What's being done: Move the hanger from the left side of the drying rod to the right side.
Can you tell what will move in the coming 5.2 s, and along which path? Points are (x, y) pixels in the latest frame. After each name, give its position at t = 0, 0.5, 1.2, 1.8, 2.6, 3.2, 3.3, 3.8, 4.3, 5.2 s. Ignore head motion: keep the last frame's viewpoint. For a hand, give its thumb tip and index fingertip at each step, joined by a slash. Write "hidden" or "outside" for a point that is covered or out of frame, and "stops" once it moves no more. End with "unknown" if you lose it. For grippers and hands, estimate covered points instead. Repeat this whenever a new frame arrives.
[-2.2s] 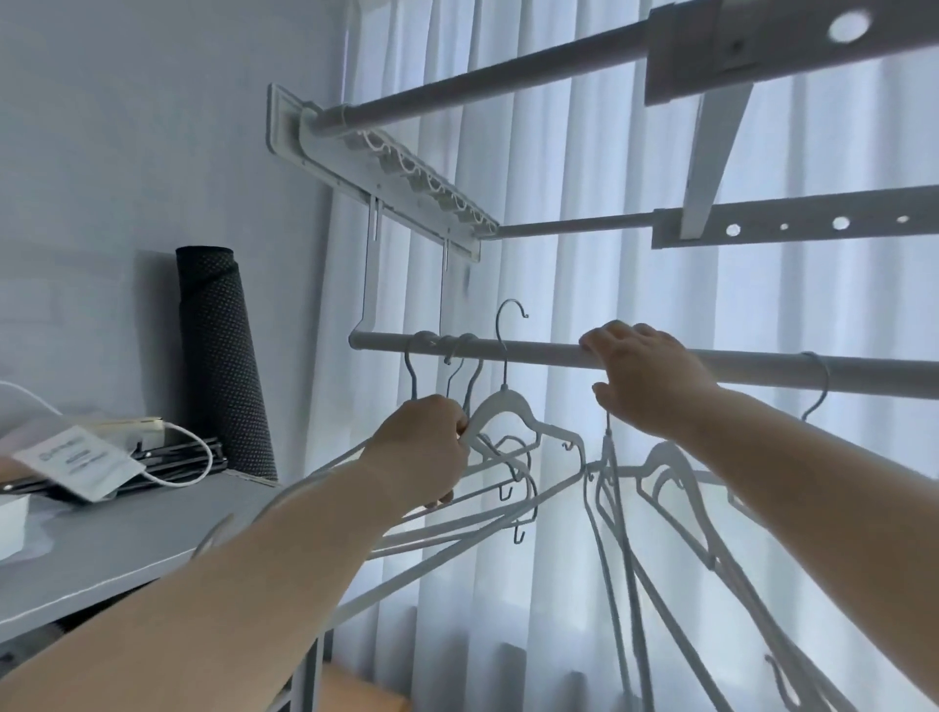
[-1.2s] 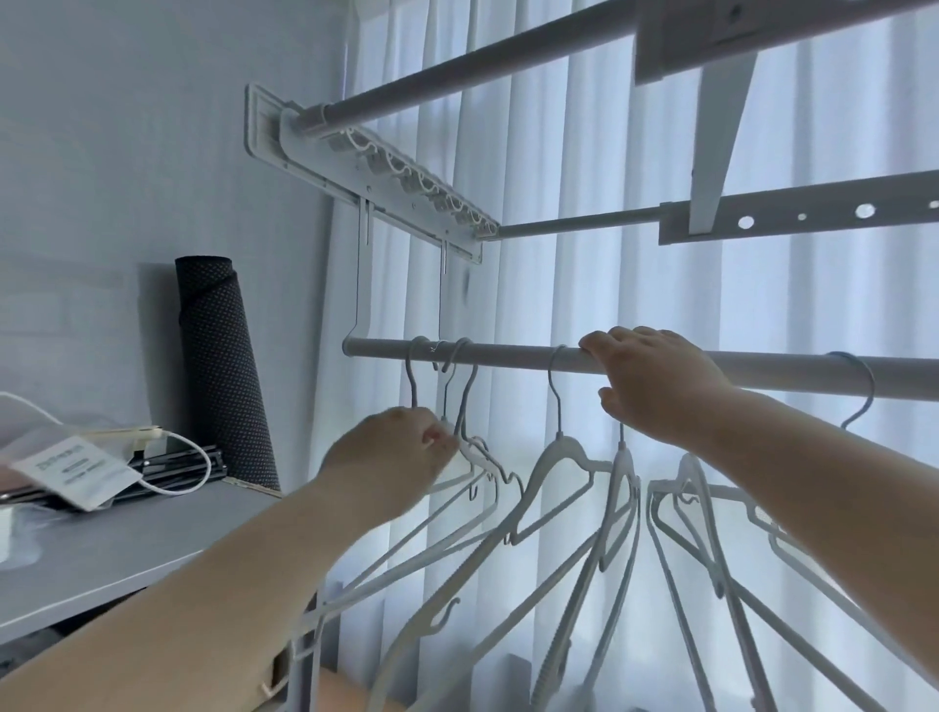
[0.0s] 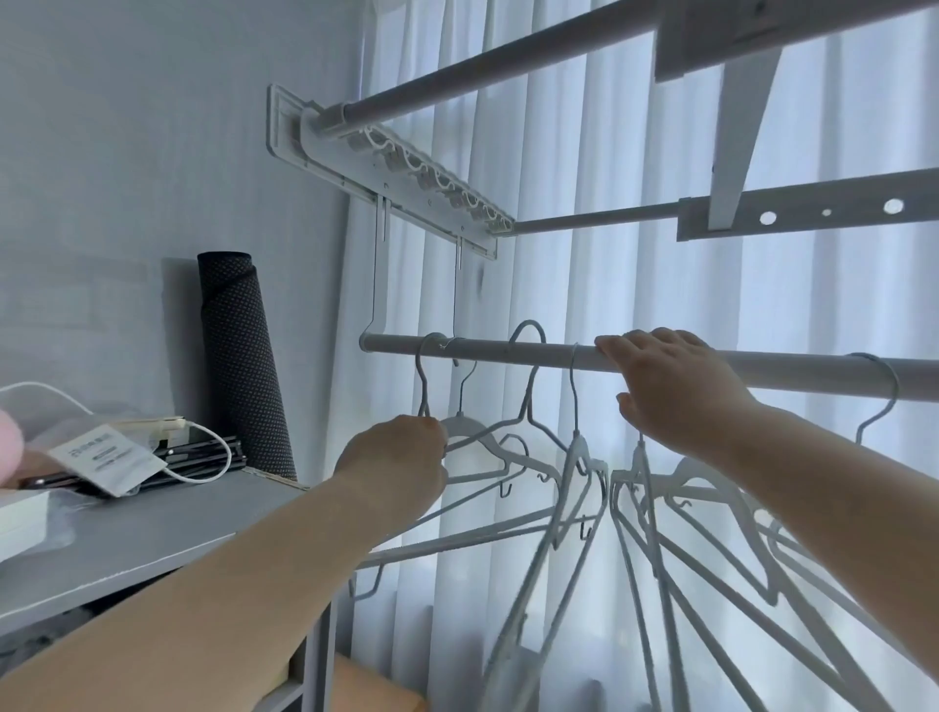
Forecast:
gray wire hanger: (440, 489) (440, 489) (284, 544) outside (268, 556) (343, 492) stops
white plastic hanger: (448, 477) (448, 477) (448, 477) (448, 477) (448, 477) (448, 477) (448, 477) (448, 477) (417, 505) (409, 591)
gray wire hanger: (491, 492) (518, 525) outside hidden outside (368, 525) (395, 510) (455, 540) (440, 555) (440, 555)
left hand: (428, 449)/(434, 444) (438, 476)/(444, 479) outside outside outside (396, 425)/(406, 447) (428, 421)/(433, 450) (480, 458)/(484, 474) (409, 482)/(406, 452) (375, 540)/(363, 585)
right hand: (616, 373)/(590, 329) (618, 386)/(591, 332) (213, 517)/(218, 539) outside (346, 605)/(356, 585) (524, 387)/(523, 337) (531, 375)/(531, 336) (554, 363)/(545, 336) (565, 367)/(555, 336) (523, 424)/(501, 377)

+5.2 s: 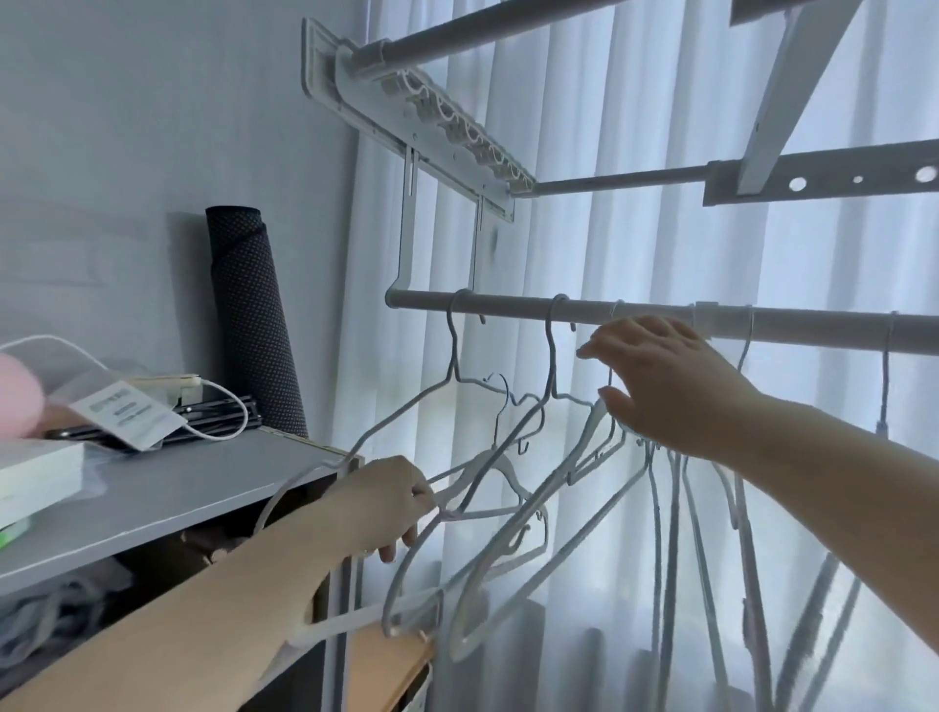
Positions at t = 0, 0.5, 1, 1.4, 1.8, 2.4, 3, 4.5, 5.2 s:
gray wire hanger: (425, 440) (425, 440) (99, 539) (77, 570) (19, 596) (370, 465) (437, 453) (436, 438) (436, 438)
white plastic hanger: (462, 536) (230, 678) outside outside outside outside (412, 443) (418, 451) (481, 457)
left hand: (429, 488)/(423, 528) (110, 644)/(128, 682) outside outside unknown
right hand: (584, 378)/(558, 333) (349, 440)/(331, 376) outside (54, 577)/outside (69, 565)/outside (394, 508)/(393, 480) (535, 420)/(516, 393) (578, 353)/(567, 310) (592, 365)/(578, 325)

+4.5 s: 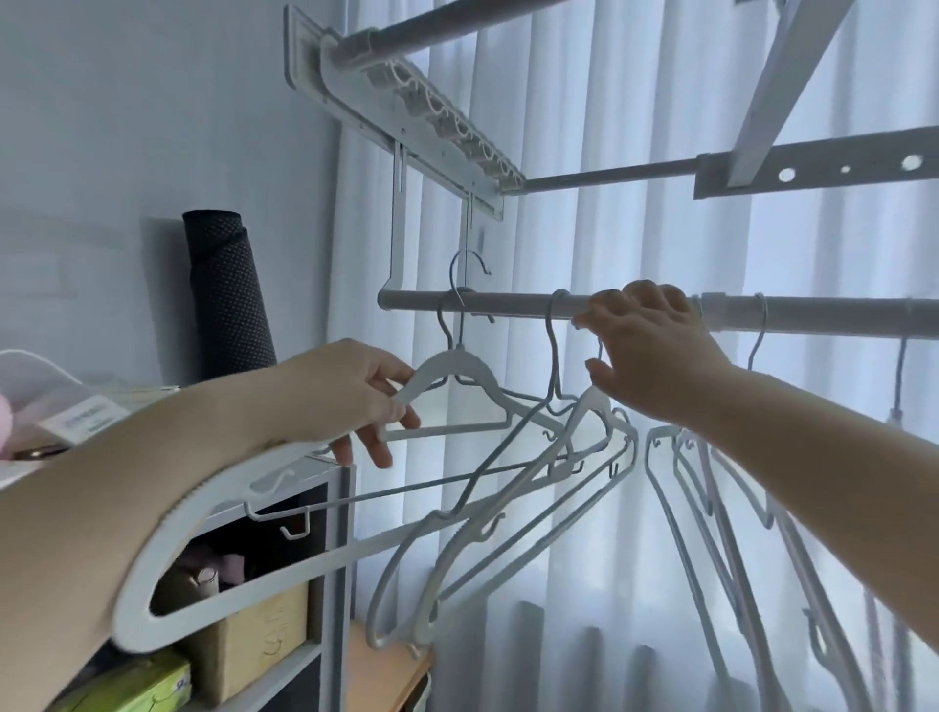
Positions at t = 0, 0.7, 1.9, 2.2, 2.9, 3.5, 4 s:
gray wire hanger: (433, 440) (433, 440) (420, 430) (367, 423) (361, 425) (354, 431) (354, 431)
white plastic hanger: (418, 455) (482, 459) (470, 446) (472, 441) (475, 450) (475, 450) (428, 442)
gray wire hanger: (514, 492) (514, 492) (507, 449) (512, 452) (536, 465) (563, 474) (563, 474)
left hand: (406, 401)/(435, 388) (474, 413)/(496, 398) (471, 311)/(482, 274) (412, 310)/(425, 272) (406, 312)/(414, 278) (494, 442)/(495, 418) (416, 413)/(419, 436)
right hand: (579, 348)/(564, 304) (593, 359)/(576, 319) (515, 316)/(522, 279) (515, 321)/(521, 277) (534, 328)/(541, 270) (546, 335)/(547, 274) (547, 334)/(547, 271)

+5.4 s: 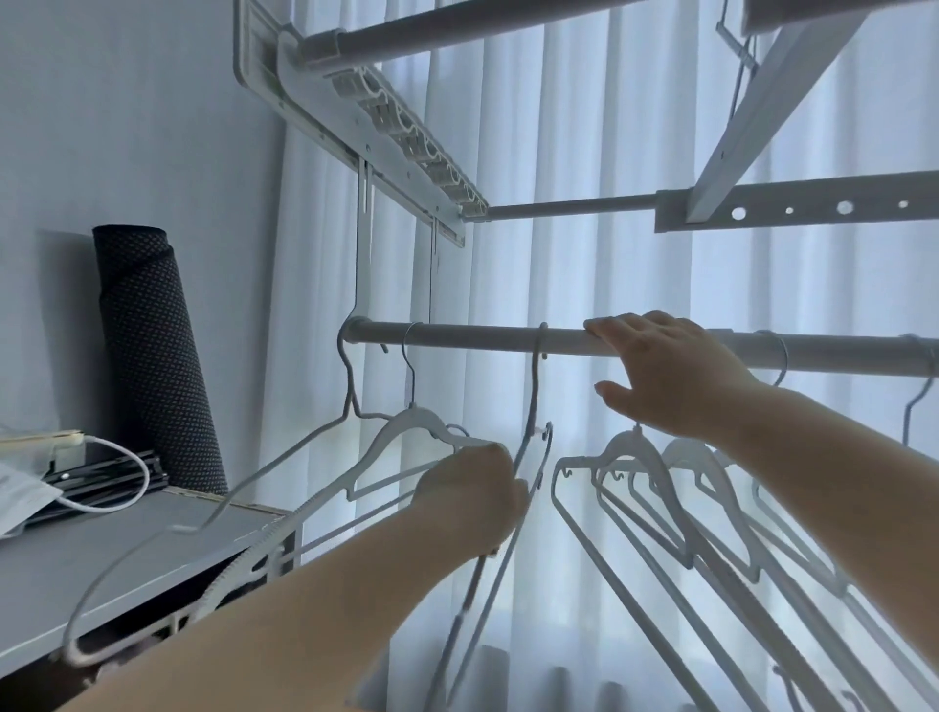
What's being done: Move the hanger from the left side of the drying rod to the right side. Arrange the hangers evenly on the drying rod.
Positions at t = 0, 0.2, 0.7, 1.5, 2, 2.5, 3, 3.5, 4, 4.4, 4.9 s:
gray wire hanger: (506, 543) (465, 544) (440, 528) (443, 509) (443, 509) (443, 509) (443, 509) (458, 556) (444, 586) (420, 585) (456, 586)
white plastic hanger: (653, 536) (653, 536) (653, 536) (670, 554) (571, 554) (554, 569) (515, 549) (515, 549) (487, 581) (528, 572) (588, 585)
left hand: (510, 470)/(502, 504) (478, 459)/(460, 476) (454, 454)/(437, 476) (710, 483)/(639, 519) (576, 477)/(572, 516) (550, 464)/(538, 506) (509, 416)/(493, 416) (461, 511)/(456, 455) (422, 556)/(456, 521) (410, 549)/(447, 508) (451, 553)/(484, 509)
right hand: (584, 369)/(575, 313) (578, 367)/(572, 313) (569, 368)/(561, 311) (685, 368)/(674, 309) (695, 367)/(683, 308) (672, 367)/(659, 309) (658, 361)/(662, 312) (642, 352)/(647, 315) (486, 519)/(525, 472) (534, 533)/(546, 485) (586, 538)/(591, 491)

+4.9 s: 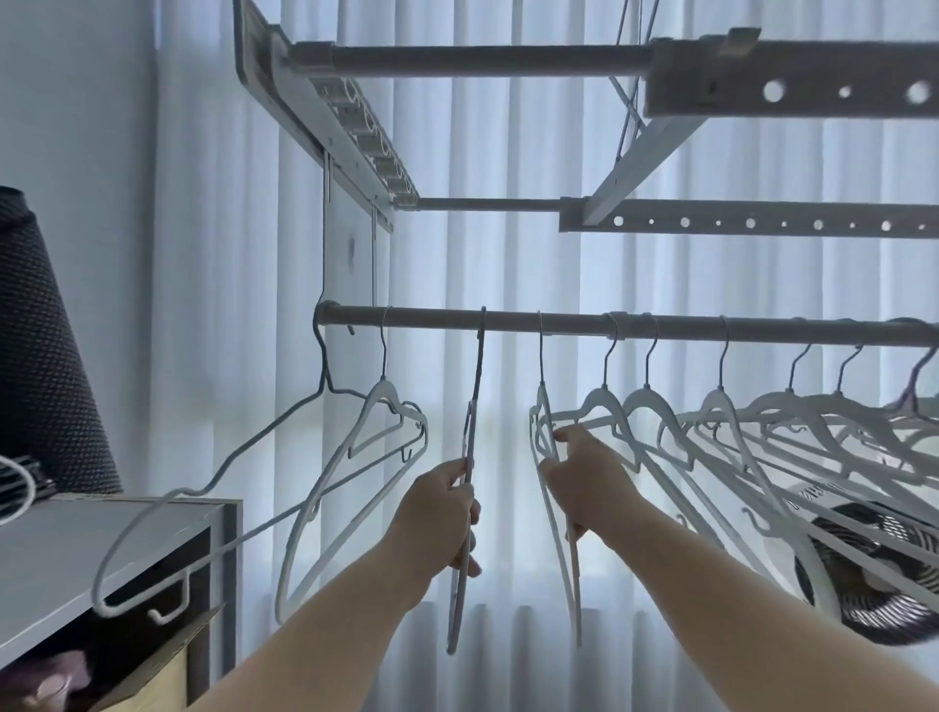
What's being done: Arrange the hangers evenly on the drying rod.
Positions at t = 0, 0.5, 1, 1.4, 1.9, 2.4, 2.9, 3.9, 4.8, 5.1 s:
white plastic hanger: (364, 462) (364, 462) (364, 462) (377, 467) (388, 457) stops
gray wire hanger: (465, 506) (481, 509) (481, 509) (445, 484) (433, 485) (450, 476) stops
white plastic hanger: (555, 492) (545, 486) (534, 475) stops
white plastic hanger: (668, 470) (668, 470) (668, 470) (668, 470) (668, 470) (668, 470) (668, 470) (704, 471) (737, 479) (737, 479)
white plastic hanger: (807, 462) (807, 462) (807, 462) (807, 462) (807, 462) (807, 462) (807, 462) (873, 475) outside outside
left hand: (461, 483)/(475, 452) (465, 462)/(452, 454) (326, 445)/(312, 394) (318, 461)/(333, 443) (326, 448)/(341, 429) (344, 409)/(342, 387) (657, 409)/(643, 423) (701, 489)/(701, 497) (782, 449)/(752, 423) (925, 484)/(878, 455)
right hand: (554, 459)/(549, 431) (522, 438)/(554, 416) (491, 330)/(490, 292) (458, 324)/(466, 301) (457, 326)/(466, 301) (501, 300)/(504, 272) (697, 336)/(688, 316) (772, 431)/(755, 392) (815, 400)/(792, 382) (897, 415)/(873, 383)

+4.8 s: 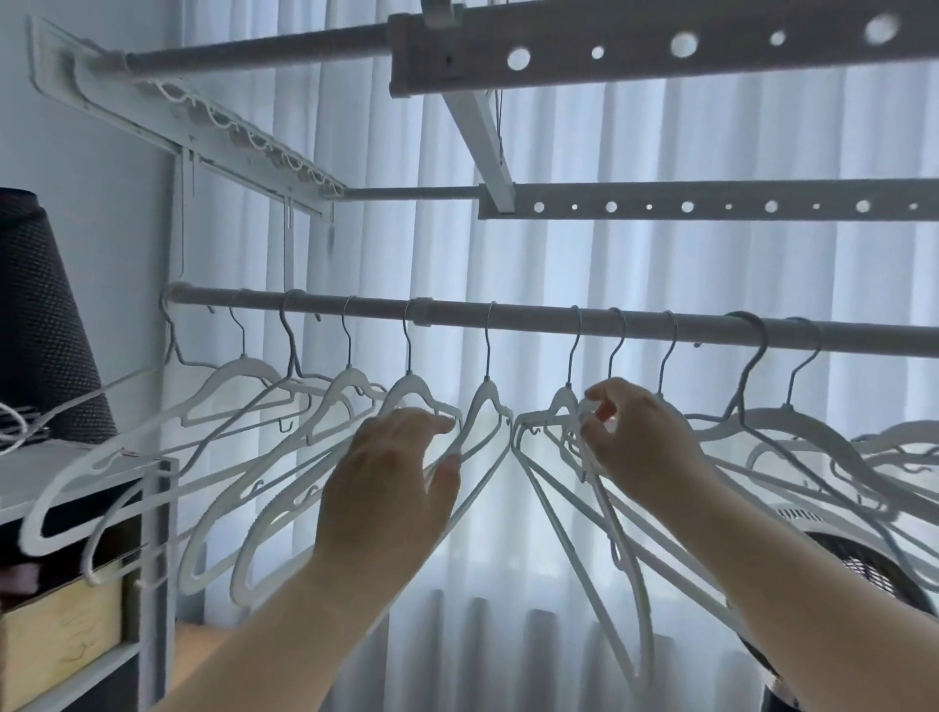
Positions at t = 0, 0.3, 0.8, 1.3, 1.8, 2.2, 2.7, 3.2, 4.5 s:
white plastic hanger: (584, 492) (584, 492) (584, 492) (587, 505) (573, 490) (582, 491) (684, 508) stops
white plastic hanger: (631, 492) (647, 502) (648, 518) (701, 527) (767, 535) (753, 530) (750, 525) (773, 553) (700, 508)
white plastic hanger: (690, 492) (690, 492) (681, 512) (696, 519) (731, 524) (730, 523) (740, 528) (732, 547) (820, 549)
left hand: (457, 440)/(457, 412) (573, 491)/(566, 456) (726, 648)/(635, 509) (665, 600)/(650, 540) (555, 534)/(577, 545) (556, 523)/(545, 511) (649, 482)/(599, 451) (804, 568)/(758, 547) (633, 543)/(630, 506)
right hand: (583, 396)/(583, 376) (665, 419)/(667, 382) (636, 489)/(640, 528) (665, 512)/(676, 540) (729, 516)/(744, 541) (719, 506)/(721, 522) (731, 488)/(719, 466) (715, 502)/(719, 479) (808, 523)/(771, 468)

